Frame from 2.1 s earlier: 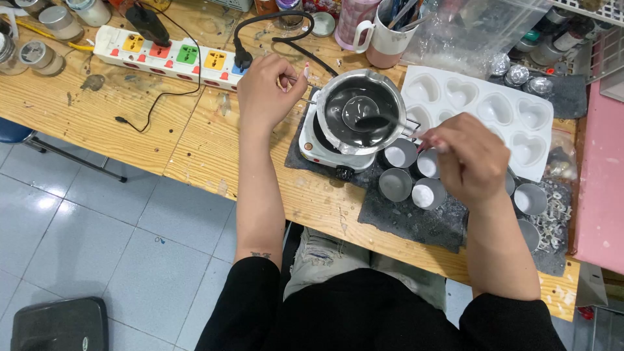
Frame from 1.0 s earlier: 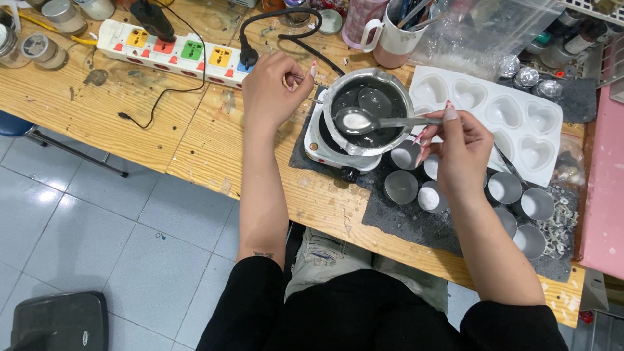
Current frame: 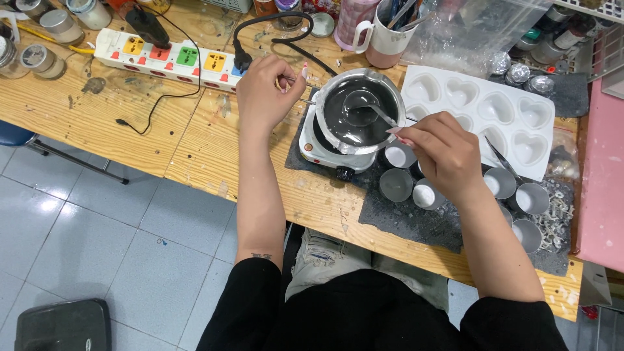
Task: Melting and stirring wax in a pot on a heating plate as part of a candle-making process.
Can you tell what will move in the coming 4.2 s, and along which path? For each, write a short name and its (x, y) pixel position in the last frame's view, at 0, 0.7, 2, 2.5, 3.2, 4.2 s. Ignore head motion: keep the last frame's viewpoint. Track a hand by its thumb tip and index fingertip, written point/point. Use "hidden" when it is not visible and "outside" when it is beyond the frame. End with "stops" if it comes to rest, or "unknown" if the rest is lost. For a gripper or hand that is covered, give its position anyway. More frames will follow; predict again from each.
metal spoon: (382, 115) (382, 117) (403, 130) (397, 127) (399, 120) (385, 123)
metal tweezers: (499, 157) (499, 157) (499, 157) (499, 157) (499, 157) (538, 142)
left hand: (303, 74)/(289, 86) (301, 73)/(288, 87) (380, 212)/(370, 205) (389, 210)/(380, 203) (382, 195)/(390, 190) (371, 191)/(377, 199)
right hand: (401, 138)/(400, 130) (400, 139)/(397, 130) (425, 112)/(418, 120) (445, 92)/(428, 105) (423, 103)/(419, 91) (548, 145)/(553, 142)

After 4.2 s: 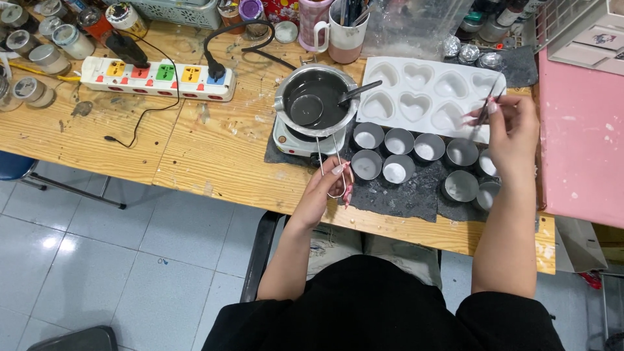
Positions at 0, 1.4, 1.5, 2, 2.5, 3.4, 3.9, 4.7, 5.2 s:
metal tweezers: (486, 109) (339, 77) (332, 77) (332, 88) (342, 114) (337, 125) (338, 125) (330, 86) (321, 98)
small aluminum candle cup: (306, 110) (306, 110) (306, 110) (306, 105) (317, 103) (313, 106) (313, 109) (305, 106) (308, 106)
left hand: (340, 166)/(347, 173) (348, 172)/(355, 177) (348, 171)/(355, 177) (348, 171)/(356, 176) (348, 171)/(355, 177) (350, 171)/(358, 173) (348, 171)/(357, 175) stops
right hand: (490, 107)/(495, 104) (329, 79)/(333, 62) (323, 82)/(328, 64) (326, 88)/(327, 71) (347, 118)/(345, 127) (347, 127)/(341, 144) (345, 135)/(345, 149) (329, 80)/(334, 74) (319, 102)/(325, 95)

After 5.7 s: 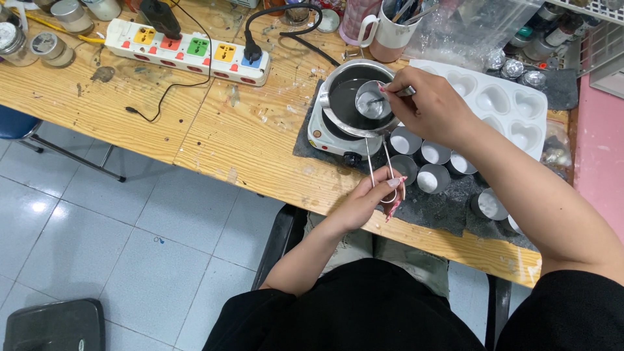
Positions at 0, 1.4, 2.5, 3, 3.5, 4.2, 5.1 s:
metal tweezers: (392, 96) (400, 64) (408, 127) (409, 136) (410, 137) (480, 86) (537, 182)
small aluminum candle cup: (373, 100) (359, 81) (377, 106) (377, 110) (377, 110) (416, 107) (473, 186)
left hand: (396, 180)/(401, 187) (396, 181)/(401, 190) (391, 177)/(400, 186) (390, 178)/(399, 184) (390, 178)/(400, 182) (390, 176)/(396, 187) (382, 174)/(390, 182)
right hand: (387, 98)/(396, 88) (392, 61)/(405, 50) (416, 142)/(401, 143) (409, 151)/(406, 157) (411, 151)/(404, 155) (469, 78)/(478, 65) (519, 175)/(531, 164)

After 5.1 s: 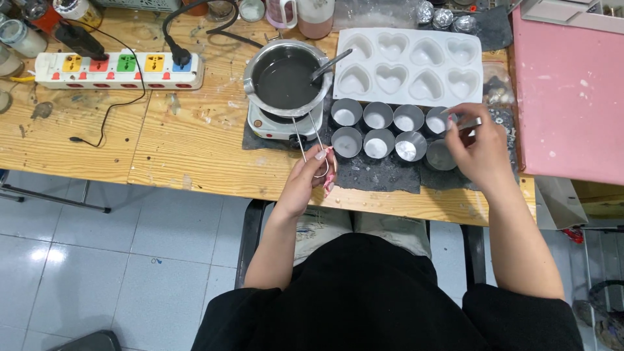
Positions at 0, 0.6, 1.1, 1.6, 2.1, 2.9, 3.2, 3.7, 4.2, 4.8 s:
steel melting pot with wire handle: (288, 78) (292, 77) (294, 78) (293, 85) (299, 86) stops
metal spoon: (328, 65) (328, 65) (328, 65) (328, 65) (329, 81) (337, 97) (342, 89) (339, 79) (337, 103) (339, 77)
metal tweezers: (456, 129) (491, 126) (450, 98) (440, 98) (427, 99) stops
left hand: (321, 153)/(331, 159) (316, 152)/(329, 162) (315, 154)/(328, 166) (318, 158)/(336, 160) (315, 163)/(330, 174) stops
right hand: (448, 126)/(456, 112) (487, 122)/(488, 117) (455, 106)/(456, 93) (391, 82)/(388, 56) (340, 79)/(329, 72) (369, 73)/(358, 79) (378, 65)/(366, 70) (357, 75)/(351, 75) (366, 76)/(355, 86) (374, 61)/(362, 64)

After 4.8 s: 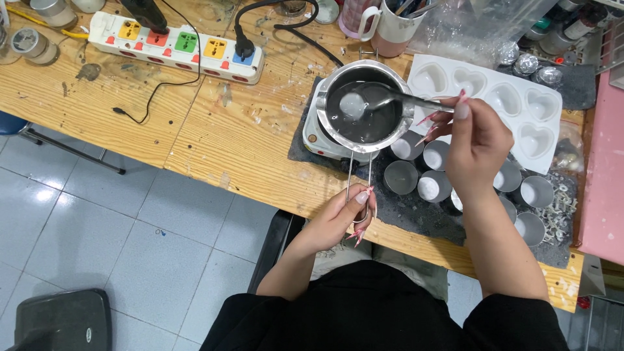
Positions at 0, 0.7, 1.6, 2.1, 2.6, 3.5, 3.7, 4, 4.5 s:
steel melting pot with wire handle: (365, 105) (365, 106) (366, 106) (366, 106) (366, 106) (363, 105) (362, 104) (362, 102) (357, 95)
metal spoon: (405, 99) (388, 118) (407, 106) (389, 117) (387, 110) (380, 116) (391, 108) (390, 119) (437, 77)
left hand: (363, 194)/(371, 208) (363, 195)/(371, 208) (362, 193)/(371, 210) (363, 195)/(372, 210) (364, 196)/(372, 210) (369, 194)/(378, 205) (371, 194)/(380, 205) (381, 192)/(388, 201) (422, 170)/(429, 170)
right hand: (465, 101)/(446, 99) (435, 110)/(418, 113) (440, 113)/(432, 114) (442, 108)/(424, 112) (447, 108)/(427, 110) (444, 130)/(427, 127) (457, 126)/(441, 122) (428, 115)/(423, 106) (522, 119)/(535, 101)

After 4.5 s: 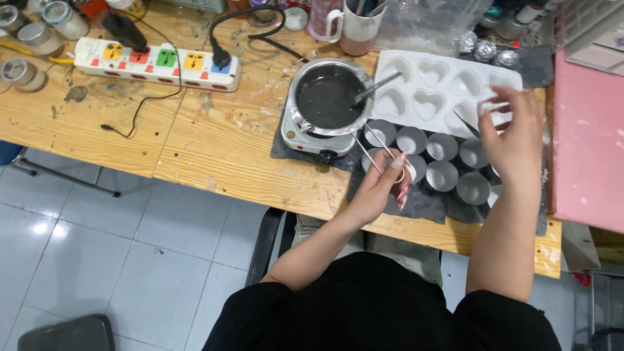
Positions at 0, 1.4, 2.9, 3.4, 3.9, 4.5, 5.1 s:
steel melting pot with wire handle: (331, 97) (338, 82) (337, 81) (341, 81) (348, 82) stops
metal tweezers: (468, 126) (534, 107) (510, 115) (477, 138) (423, 131) (418, 126) (611, 110)
small metal wick tab: (306, 126) (306, 126) (306, 126) (306, 126) (306, 126) (355, 112) (504, 75)
left hand: (397, 161)/(405, 161) (439, 86)/(447, 91) (439, 87)/(451, 92) (445, 87)/(455, 95) (445, 112)/(450, 90) (443, 109)/(445, 110) (452, 84)/(465, 96)
right hand: (483, 107)/(492, 90) (538, 97)/(519, 81) (482, 117)/(487, 102) (449, 134)/(449, 122) (409, 122)/(421, 99) (404, 117)/(418, 98) (582, 98)/(614, 93)

